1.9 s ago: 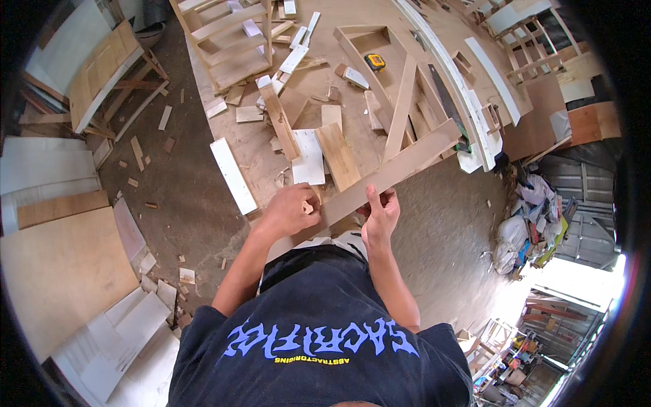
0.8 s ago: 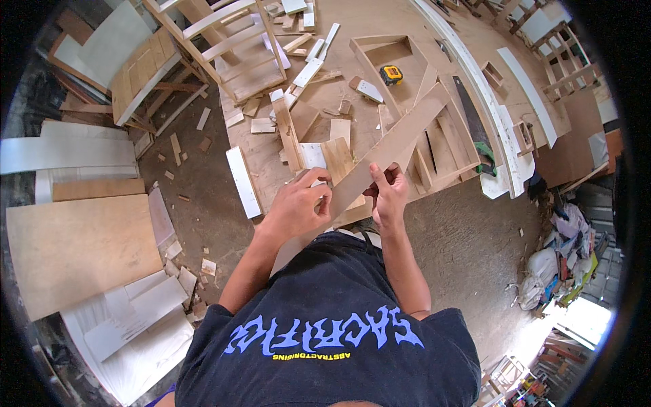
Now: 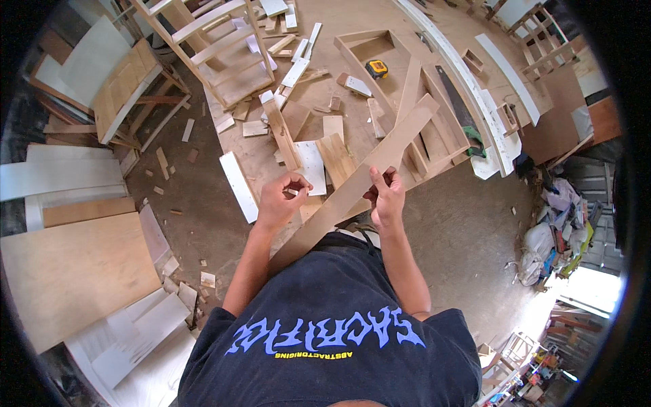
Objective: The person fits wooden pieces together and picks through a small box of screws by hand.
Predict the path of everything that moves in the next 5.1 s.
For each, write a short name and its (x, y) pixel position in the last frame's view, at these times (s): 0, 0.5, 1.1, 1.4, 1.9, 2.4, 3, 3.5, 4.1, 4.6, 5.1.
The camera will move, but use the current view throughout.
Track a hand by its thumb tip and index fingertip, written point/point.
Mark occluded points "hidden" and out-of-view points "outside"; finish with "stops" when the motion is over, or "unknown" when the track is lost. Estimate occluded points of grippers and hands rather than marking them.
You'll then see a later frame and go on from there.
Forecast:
long thin wooden slat: (358, 184) (344, 196) (341, 201) (355, 190) (433, 194) (513, 204) (552, 197) (561, 153) (539, 123) (516, 147) (463, 123)
left hand: (305, 191)/(305, 190) (293, 198)/(295, 191) (299, 207)/(304, 200) (316, 208)/(322, 230) (394, 220)/(382, 228) (476, 216)/(466, 209) (525, 199)/(514, 194) (544, 174)/(531, 169) (539, 187)/(527, 178) (504, 213)/(497, 208) (457, 206)/(445, 202)
right hand: (374, 167)/(377, 168) (361, 179)/(364, 180) (362, 189)/(362, 189) (364, 193)/(361, 189) (434, 191)/(443, 180) (509, 203)/(512, 198) (557, 200)/(556, 200) (560, 152)/(555, 147) (536, 169)/(531, 154) (514, 180)/(509, 170) (471, 163)/(462, 152)

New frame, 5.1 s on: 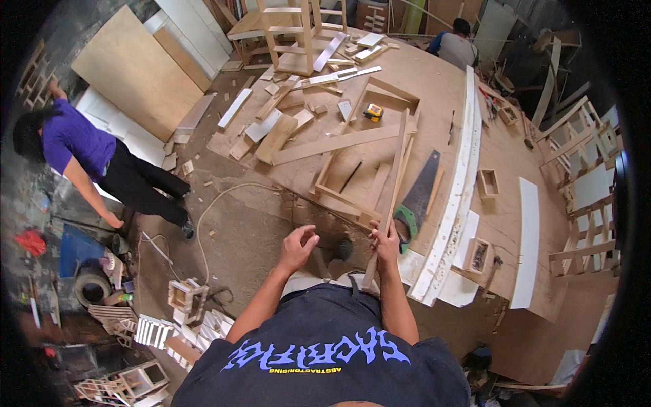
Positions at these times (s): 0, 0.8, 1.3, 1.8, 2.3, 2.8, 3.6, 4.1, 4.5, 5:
long thin wooden slat: (394, 188) (365, 137) (330, 121) (326, 136) stops
long thin wooden slat: (341, 142) (332, 124) (267, 108) (255, 120) (219, 110) (195, 144) (186, 116) (174, 110) (168, 117) (158, 131)
wooden sanding block: (276, 139) (276, 139) (276, 139) (276, 139) (276, 139) (276, 139) (285, 137) (231, 129) (210, 138) (202, 155)
left hand: (317, 239)/(313, 228) (283, 166)/(278, 158) (232, 162)/(229, 156) (205, 175)/(211, 152) (174, 148)/(180, 136) (188, 141)/(197, 134) (202, 119)/(217, 109) (194, 131)/(208, 121) (181, 142)/(195, 133) (171, 154)/(185, 147)
right hand: (375, 233)/(379, 220) (333, 187)/(352, 172) (303, 153)/(321, 142) (230, 146)/(257, 141) (217, 119)/(239, 111) (215, 150)/(224, 143) (259, 145)/(289, 139) (212, 147)/(230, 129) (190, 156)/(208, 139) (183, 169)/(200, 157)

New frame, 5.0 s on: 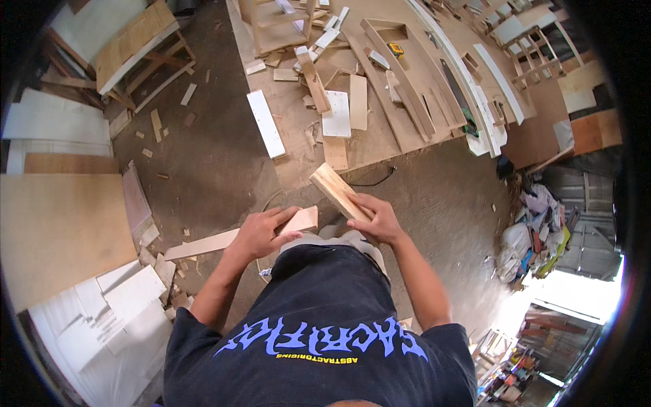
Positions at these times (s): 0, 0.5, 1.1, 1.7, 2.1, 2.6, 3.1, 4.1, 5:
long thin wooden slat: (230, 239) (274, 268) (381, 293) (385, 297) (392, 264) (348, 232) (259, 229) (213, 221) (231, 240)
wooden sanding block: (342, 194) (395, 229) (452, 276) (433, 242) (418, 233) (400, 198) (387, 191) (344, 183) (358, 197)
left hand: (301, 237)/(296, 211) (348, 263)/(340, 231) (424, 281)/(422, 260) (418, 270)/(412, 253) (396, 260)/(395, 259) (352, 213)/(359, 226) (329, 208)/(326, 189) (311, 219)/(298, 188) (328, 217)/(318, 190)
right hand: (348, 230)/(347, 197) (395, 263)/(396, 229) (447, 301)/(450, 269) (426, 260)/(429, 234) (409, 248)/(416, 221) (384, 215)/(401, 188) (380, 203)/(393, 181) (337, 204)/(347, 165) (340, 208)/(361, 168)

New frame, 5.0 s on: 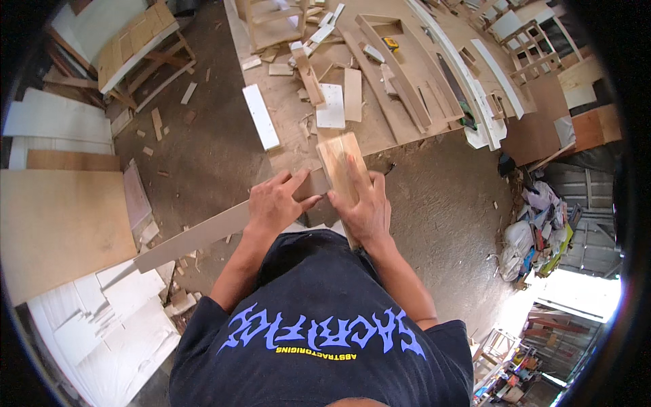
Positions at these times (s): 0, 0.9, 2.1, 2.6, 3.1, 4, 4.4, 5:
long thin wooden slat: (222, 226) (246, 209) (361, 198) (366, 201) (376, 176) (264, 222) (250, 227) (254, 226)
wooden sanding block: (348, 181) (384, 149) (449, 178) (448, 155) (414, 149) (361, 109) (337, 129) (327, 144)
left hand: (319, 203)/(309, 176) (334, 203)/(329, 176) (409, 178)/(402, 151) (410, 176)/(407, 153) (375, 185)/(371, 168) (321, 168)/(305, 158) (303, 172)/(286, 159) (301, 175)/(298, 158)
right hand: (331, 194)/(351, 153) (368, 147)/(387, 126) (439, 176)/(443, 161) (446, 144)/(416, 150) (408, 141)/(385, 142) (351, 138)/(352, 109) (330, 146)/(331, 115) (327, 160)/(322, 133)

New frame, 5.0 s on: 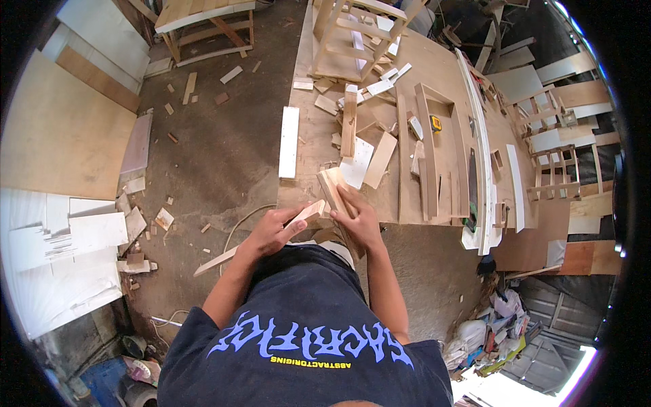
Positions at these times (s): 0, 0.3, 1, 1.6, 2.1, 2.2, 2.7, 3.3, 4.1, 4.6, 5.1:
long thin wooden slat: (242, 249) (237, 256) (253, 251) (286, 246) (350, 244) (361, 252) (421, 252) (456, 207) (453, 158) (445, 149) (438, 154)
wooden sanding block: (340, 206) (334, 213) (335, 218) (369, 218) (388, 192) stops
left hand: (305, 223)/(307, 203) (300, 224)/(302, 206) (300, 235)/(301, 219) (331, 232)/(324, 214) (362, 236)/(350, 215) (369, 235)/(357, 207) (478, 268)/(480, 170) (427, 282)/(423, 279) (437, 210)/(430, 205) (446, 214)/(439, 201) (440, 219)/(432, 214)
right hand: (333, 217)/(339, 189) (327, 232)/(331, 200) (324, 235)/(334, 210) (357, 213)/(377, 199) (361, 200)/(367, 184) (359, 214)/(358, 197) (408, 271)/(400, 252) (458, 251)/(457, 245) (455, 188)/(454, 183) (451, 187)/(451, 181) (441, 188)/(441, 173)

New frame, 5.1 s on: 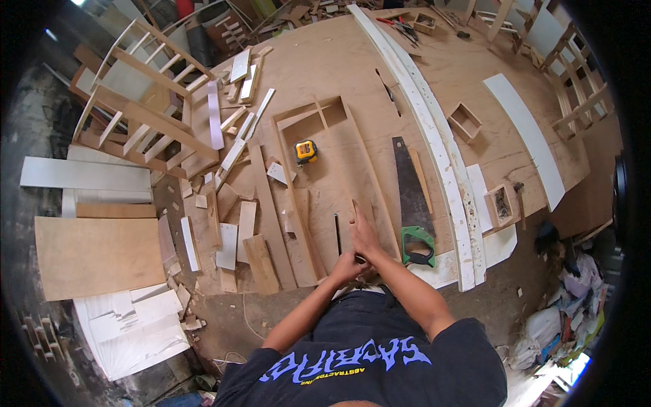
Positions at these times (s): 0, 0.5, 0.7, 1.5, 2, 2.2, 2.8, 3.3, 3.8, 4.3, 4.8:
long thin wooden slat: (343, 178) (349, 187) (353, 187) (356, 192) (352, 185) (355, 188) (353, 182) stops
left hand: (370, 263)/(365, 256) (372, 276)/(372, 273) (375, 278)/(375, 274) (373, 282)/(370, 268) (353, 278)/(359, 266) (358, 279)/(362, 270) (375, 276)/(372, 273) (374, 274)/(369, 271) (357, 246)/(356, 248) (334, 119)/(326, 119) (332, 111)/(333, 114)
right hand: (355, 225)/(356, 201) (361, 240)/(363, 213) (363, 240)/(366, 213) (364, 237)/(367, 212) (352, 219)/(361, 198) (351, 222)/(361, 202) (356, 220)/(362, 199) (357, 220)/(362, 203) (353, 219)/(360, 202) (359, 221)/(365, 207) (361, 229)/(365, 217)

